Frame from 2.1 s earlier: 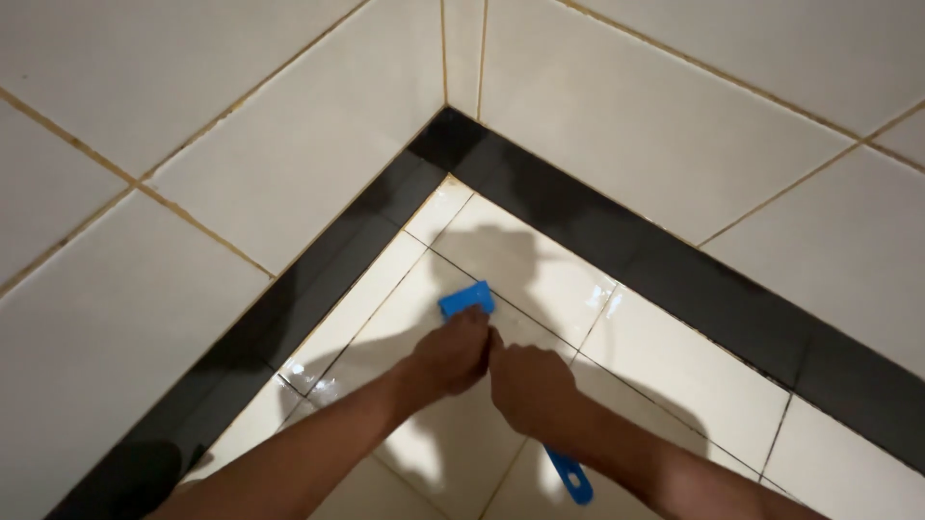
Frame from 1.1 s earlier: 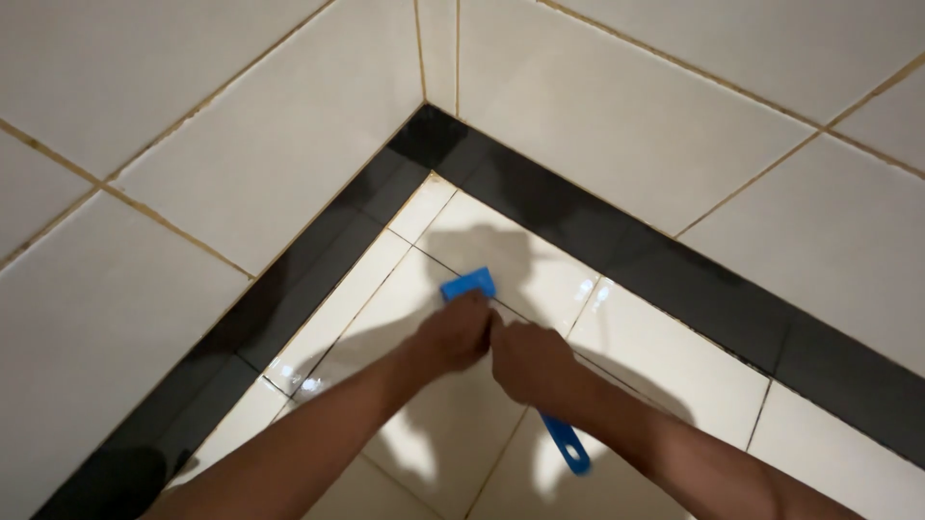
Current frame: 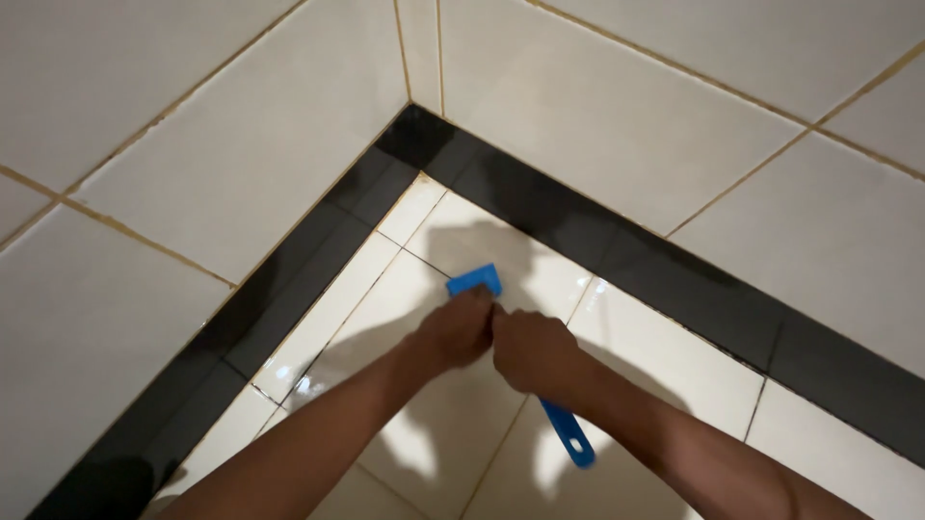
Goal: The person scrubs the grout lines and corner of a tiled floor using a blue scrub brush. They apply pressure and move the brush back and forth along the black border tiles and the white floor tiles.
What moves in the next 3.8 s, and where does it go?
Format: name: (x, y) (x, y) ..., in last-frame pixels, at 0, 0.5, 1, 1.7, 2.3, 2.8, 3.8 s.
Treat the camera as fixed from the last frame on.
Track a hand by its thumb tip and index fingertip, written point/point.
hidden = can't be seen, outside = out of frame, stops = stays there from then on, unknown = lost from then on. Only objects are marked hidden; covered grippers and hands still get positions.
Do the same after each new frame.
blue long-handled scrub brush: (526, 363) (519, 346) (518, 335) (540, 372) (546, 374) (557, 379) (577, 384)
left hand: (495, 331)/(487, 327) (491, 314)/(487, 309) (492, 295)/(489, 294) (504, 331)/(505, 324) (518, 323)/(509, 321) (522, 320)/(515, 302) (537, 325)/(533, 308)
right hand: (508, 344)/(510, 331) (506, 335)/(507, 314) (506, 324)/(509, 307) (524, 350)/(519, 305) (534, 352)/(531, 320) (544, 356)/(538, 322) (564, 362)/(554, 319)

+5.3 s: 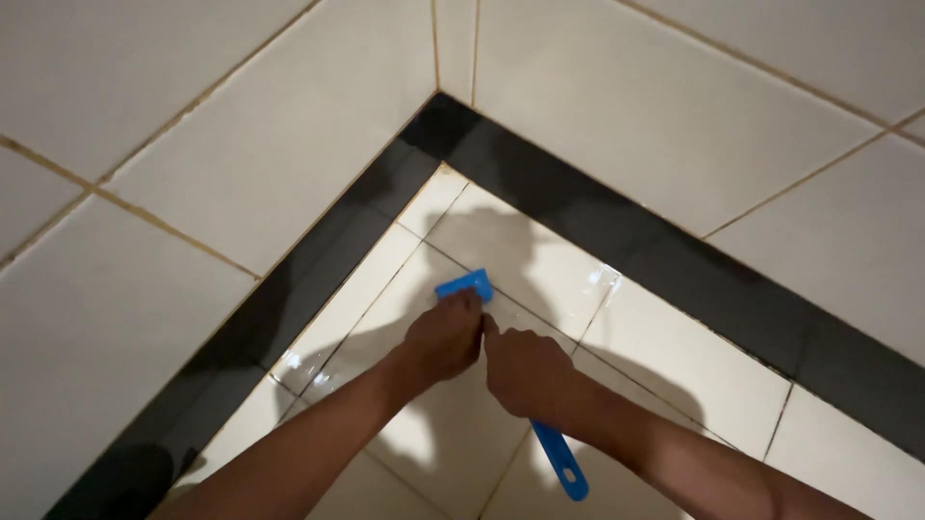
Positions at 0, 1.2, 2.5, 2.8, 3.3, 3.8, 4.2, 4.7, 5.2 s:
blue long-handled scrub brush: (519, 383) (497, 348) (506, 326) (535, 371) (544, 365) (553, 362) (565, 351) (565, 356) (557, 352)
left hand: (478, 325)/(474, 304) (461, 306)/(457, 305) (476, 285)/(470, 274) (501, 309)/(492, 282) (511, 306)/(501, 286) (516, 313)/(517, 308) (530, 304)/(528, 306) (532, 306)/(529, 301) (530, 297)/(520, 285)
right hand: (499, 364)/(493, 317) (483, 341)/(482, 305) (493, 322)/(499, 309) (519, 348)/(521, 333) (530, 345)/(528, 316) (540, 340)/(533, 303) (550, 326)/(544, 305) (553, 331)/(548, 295) (547, 330)/(544, 274)

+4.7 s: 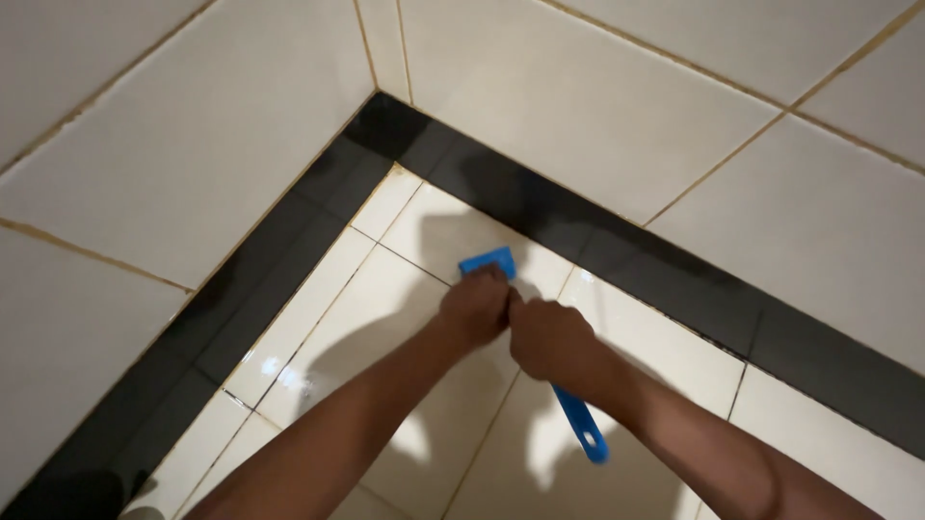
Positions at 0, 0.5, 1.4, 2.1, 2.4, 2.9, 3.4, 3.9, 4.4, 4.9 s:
blue long-handled scrub brush: (541, 355) (533, 352) (538, 333) (543, 297) (567, 312) (537, 345) (534, 372) (535, 377) (519, 378) (517, 345)
left hand: (507, 309)/(504, 304) (505, 299)/(495, 288) (511, 287)/(507, 279) (500, 267)/(499, 234) (538, 261)/(543, 245) (500, 300)/(497, 257) (476, 308)/(479, 323) (491, 315)/(498, 288) (479, 311)/(483, 296) (477, 300)/(475, 275)
right hand: (525, 332)/(520, 296) (520, 331)/(515, 276) (528, 320)/(528, 281) (509, 282)/(510, 227) (534, 287)/(516, 240) (491, 307)/(498, 298) (490, 339)/(494, 336) (495, 329)/(502, 319) (482, 333)/(480, 307) (480, 317)/(475, 270)

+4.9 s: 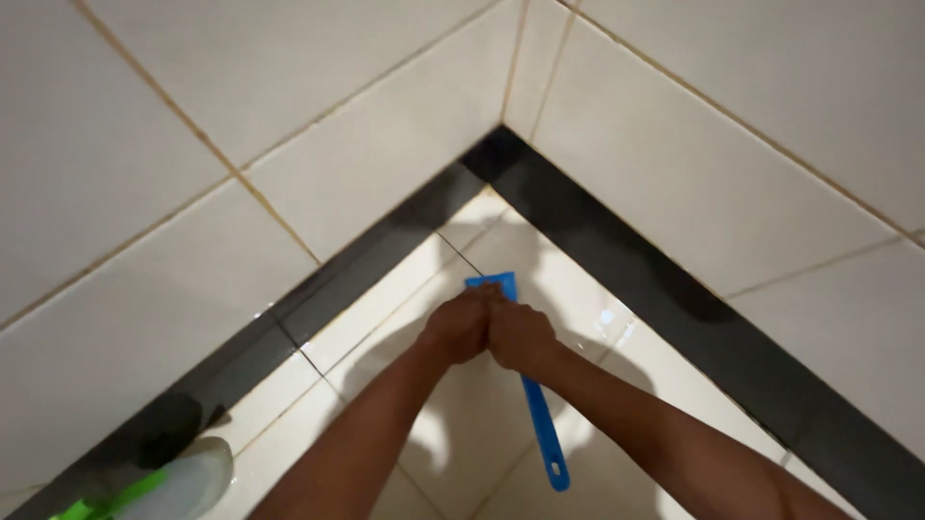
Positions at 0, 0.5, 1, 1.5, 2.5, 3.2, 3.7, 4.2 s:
blue long-handled scrub brush: (530, 377) (538, 382) (556, 418) (553, 433) (556, 413) (529, 392) (551, 414) (607, 426)
left hand: (500, 327)/(502, 303) (507, 321)/(512, 306) (509, 348)/(522, 326) (508, 360)/(518, 335) (510, 337)/(516, 334) (479, 331)/(493, 317) (496, 355)/(508, 328) (539, 364)/(553, 341)
right hand: (500, 343)/(503, 299) (510, 339)/(511, 309) (516, 362)/(519, 353) (512, 381)/(518, 368) (520, 341)/(525, 328) (487, 350)/(493, 337) (511, 365)/(517, 357) (521, 341)/(531, 332)

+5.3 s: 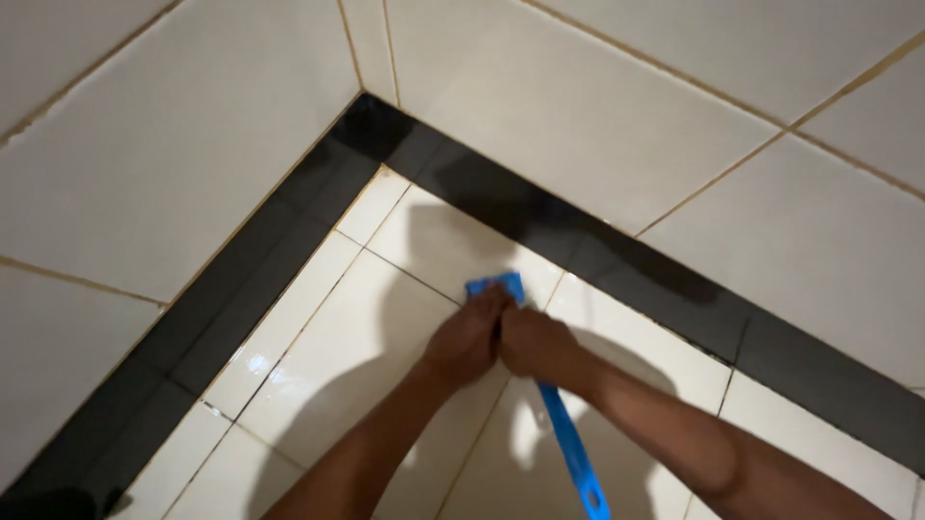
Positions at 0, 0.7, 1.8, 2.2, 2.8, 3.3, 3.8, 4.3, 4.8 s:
blue long-handled scrub brush: (549, 391) (541, 362) (545, 363) (549, 369) (529, 357) (529, 353) (527, 361) (534, 365) (542, 369)
left hand: (499, 332)/(509, 302) (504, 306)/(512, 283) (496, 305)/(503, 271) (490, 319)/(501, 287) (475, 307)/(480, 278) (479, 299)/(484, 268) (474, 307)/(479, 275) (477, 312)/(485, 280) (480, 319)/(491, 292)
right hand: (502, 346)/(511, 325) (506, 319)/(515, 308) (500, 321)/(511, 309) (498, 329)/(506, 314) (487, 318)/(491, 306) (483, 315)/(493, 305) (475, 323)/(491, 314) (488, 327)/(497, 323) (493, 332)/(498, 314)

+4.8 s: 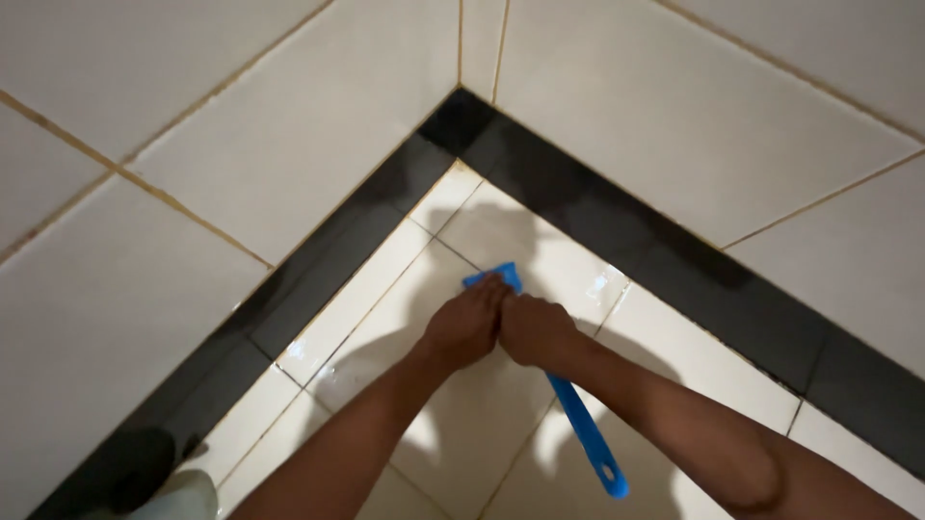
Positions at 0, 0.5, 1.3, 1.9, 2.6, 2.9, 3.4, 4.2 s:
blue long-handled scrub brush: (558, 377) (558, 383) (568, 408) (580, 409) (583, 397) (581, 408) (585, 411) (596, 397)
left hand: (498, 323)/(510, 296) (496, 325)/(509, 300) (500, 342)/(507, 315) (515, 342)/(526, 316) (519, 336)/(529, 303) (518, 339)/(528, 313) (522, 342)/(528, 309) (531, 338)/(539, 308)
right hand: (510, 337)/(516, 319) (506, 322)/(514, 314) (518, 347)/(527, 332) (532, 361)/(540, 340) (537, 353)/(544, 334) (529, 345)/(540, 325) (531, 349)/(540, 330) (547, 348)/(551, 327)

